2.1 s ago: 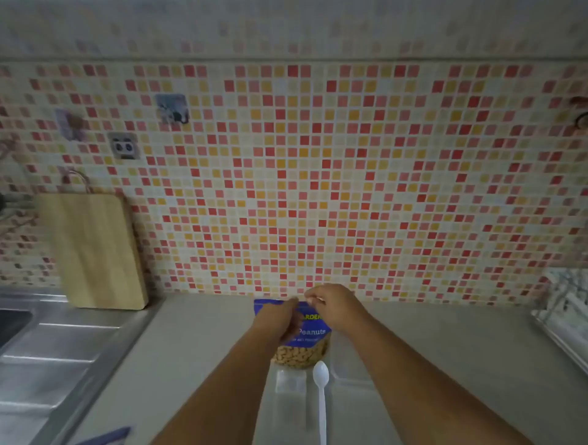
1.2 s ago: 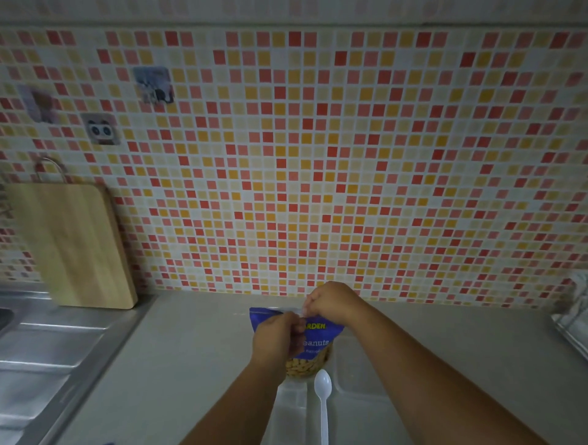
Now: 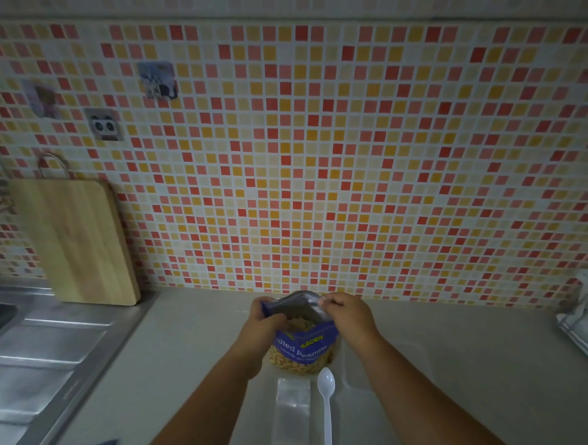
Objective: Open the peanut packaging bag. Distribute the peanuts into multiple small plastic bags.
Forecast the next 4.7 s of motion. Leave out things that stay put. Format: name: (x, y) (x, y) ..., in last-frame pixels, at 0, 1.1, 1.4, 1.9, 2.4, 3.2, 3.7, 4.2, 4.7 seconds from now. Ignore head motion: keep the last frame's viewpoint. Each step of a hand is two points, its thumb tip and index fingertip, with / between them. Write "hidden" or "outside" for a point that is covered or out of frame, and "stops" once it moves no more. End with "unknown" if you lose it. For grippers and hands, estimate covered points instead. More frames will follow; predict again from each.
white plastic spoon: (327, 402) (330, 380) (356, 308) (331, 316) (308, 323) stops
small clear plastic bag: (292, 410) (292, 410) (292, 410) (292, 410) (292, 405) (291, 415) (285, 404) (292, 403) (278, 381)
left hand: (286, 322)/(281, 305) (276, 312)/(280, 311) (272, 309)/(280, 311) (272, 310)/(280, 314) (260, 344)/(270, 354) (281, 381)/(273, 366) (289, 388)/(268, 398) (311, 419)/(290, 376) (298, 402)/(292, 366)
right hand: (319, 297)/(316, 298) (338, 380)/(345, 379) (383, 310)/(377, 308) (299, 335)/(306, 315) (302, 406)/(318, 400) (296, 389)/(295, 394) (298, 384)/(298, 377) (302, 386)/(286, 379) (313, 330)/(304, 312)

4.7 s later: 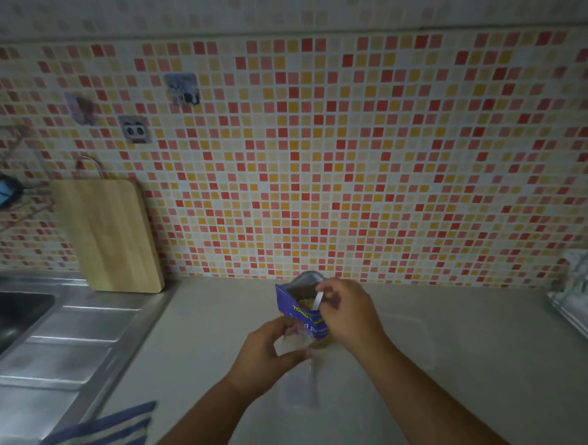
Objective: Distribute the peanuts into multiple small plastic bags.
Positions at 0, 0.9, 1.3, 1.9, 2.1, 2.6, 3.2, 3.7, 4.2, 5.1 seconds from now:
white plastic spoon: (318, 300) (330, 298) (339, 291) (316, 264) (322, 243) (319, 306) (321, 303) (336, 296) (347, 280) (329, 274)
small clear plastic bag: (295, 339) (283, 286) (276, 280) (301, 279) (292, 269) (288, 281) (289, 282) (279, 276) (299, 280) (280, 264)
left hand: (313, 354)/(306, 327) (296, 287)/(294, 279) (292, 282)/(286, 261) (317, 277)/(309, 259) (302, 269)/(293, 255) (299, 278)/(292, 265) (300, 279)/(293, 267) (293, 277)/(287, 260) (310, 287)/(304, 262) (285, 252)/(288, 245)
right hand: (323, 298)/(315, 285) (346, 284)/(337, 293) (366, 286)/(366, 294) (327, 240)/(320, 245) (338, 213)/(333, 217) (324, 288)/(324, 286) (338, 286)/(328, 288) (362, 291)/(354, 292) (375, 275)/(380, 272) (343, 238)/(340, 243)

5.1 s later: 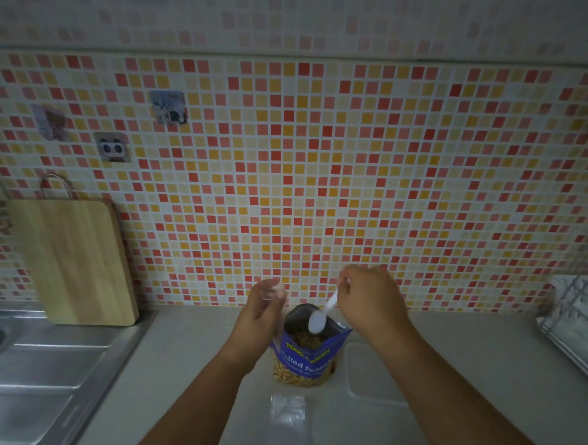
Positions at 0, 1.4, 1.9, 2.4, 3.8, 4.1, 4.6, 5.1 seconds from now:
white plastic spoon: (326, 309) (339, 333) (339, 333) (339, 333) (321, 335) (321, 327) (312, 341) (323, 331)
small clear plastic bag: (277, 303) (325, 436) (325, 443) (328, 430) stops
small clear plastic bag: (289, 418) (289, 418) (277, 426) (291, 403) (287, 334) (282, 330) (279, 328) (266, 318)
left hand: (281, 288)/(283, 279) (266, 415)/(266, 405) (259, 404)/(269, 393) (297, 383)/(285, 395) (304, 336)/(297, 321) (296, 331)/(290, 322) (297, 326)/(292, 317) (284, 309)/(276, 303)
right hand: (344, 272)/(339, 277) (341, 407)/(340, 414) (336, 406)/(344, 415) (307, 373)/(303, 369) (334, 326)/(331, 318) (330, 320)/(326, 301) (326, 326)/(320, 320) (352, 327)/(343, 326)

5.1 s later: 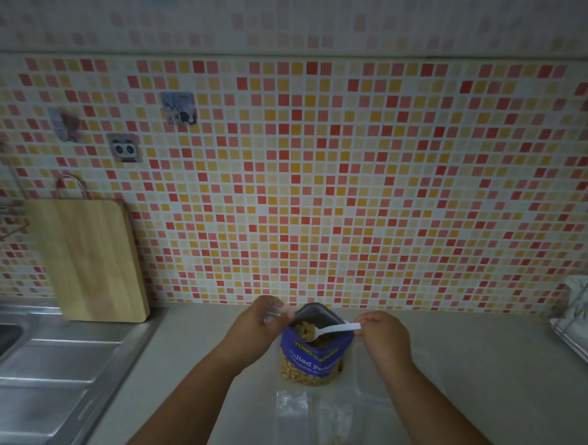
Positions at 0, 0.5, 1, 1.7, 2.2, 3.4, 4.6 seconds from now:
white plastic spoon: (331, 329) (350, 312) (345, 310) (334, 317) (328, 340) (345, 305) hidden
small clear plastic bag: (276, 315) (301, 315) (320, 316) (292, 290) (296, 308) (318, 312) (317, 380)
left hand: (292, 307)/(284, 301) (312, 322)/(301, 295) (326, 326)/(313, 298) (304, 285)/(295, 279) (311, 305)/(300, 298) (322, 319)/(311, 293) (297, 320)/(325, 310)
right hand: (360, 326)/(351, 325) (390, 309)/(380, 307) (373, 298)/(367, 294) (341, 302)/(337, 283) (343, 326)/(339, 323) (373, 297)/(368, 290) (315, 333)/(311, 342)

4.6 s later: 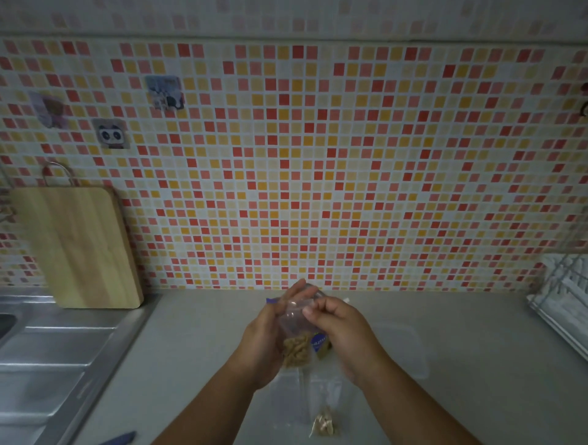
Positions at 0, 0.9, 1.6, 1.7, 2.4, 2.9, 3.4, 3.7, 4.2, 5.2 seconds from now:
white plastic spoon: hidden (335, 309) (335, 309) (335, 309) (335, 309) (329, 311) (323, 313) (312, 313) (310, 319) (338, 290)
small clear plastic bag: (297, 334) (312, 370) (324, 383) stops
small clear plastic bag: (290, 404) (290, 404) (290, 373) (291, 370) (311, 348) (306, 330) (286, 298) (284, 295) (283, 295) (293, 291)
left hand: (286, 297)/(312, 288) (286, 391)/(285, 364) (280, 375)/(284, 351) (286, 370)/(289, 344) (326, 353)/(314, 322) (323, 344)/(325, 321) (296, 307)/(294, 297) (293, 302)/(289, 296) (294, 298)/(288, 292) (298, 299)/(290, 274)
right hand: (303, 309)/(300, 317) (330, 374)/(331, 379) (303, 370)/(304, 357) (304, 356)/(302, 358) (312, 340)/(306, 339) (309, 312)/(295, 316) (340, 309)/(337, 294) (327, 303)/(325, 289) (316, 309)/(325, 304) (372, 292)/(372, 285)

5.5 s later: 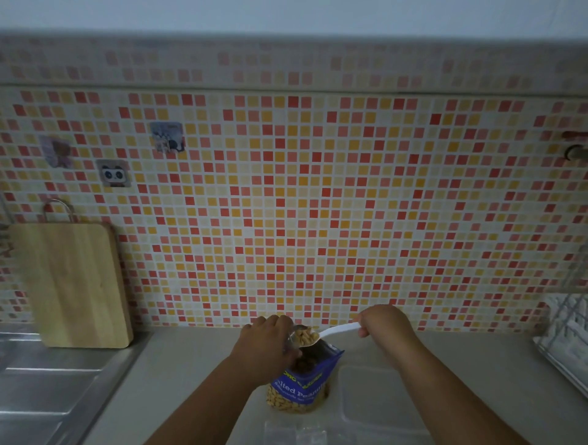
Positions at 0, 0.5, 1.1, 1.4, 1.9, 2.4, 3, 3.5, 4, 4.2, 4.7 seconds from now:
white plastic spoon: (331, 331) (311, 296) (310, 341) (310, 360) (325, 343) (320, 325) (315, 334) (326, 343) (336, 352) stops
small clear plastic bag: (294, 339) (292, 322) (281, 336) (280, 333) (270, 329) (294, 337) (265, 328) (286, 384) outside outside outside
small clear plastic bag: (280, 433) (280, 433) (280, 433) (280, 433) (280, 433) (280, 433) (280, 433) (280, 433) (280, 433) (277, 434) (245, 427)
left hand: (301, 345)/(293, 317) (303, 321)/(293, 305) (291, 338)/(280, 325) (288, 335)/(278, 323) (278, 333)/(272, 315) (298, 341)/(293, 314) (270, 309)/(270, 295) (275, 341)/(301, 333) (276, 432)/(265, 423) (278, 442)/(271, 438) (244, 426)/(246, 430)
right hand: (361, 329)/(363, 321) (332, 276)/(324, 270) (320, 355)/(320, 348) (330, 345)/(331, 351) (358, 344)/(361, 352) (349, 314)/(349, 312) (335, 304)/(331, 303) (293, 352)/(287, 365) (314, 432)/outside (314, 423)/(313, 433) (308, 428)/(310, 428)

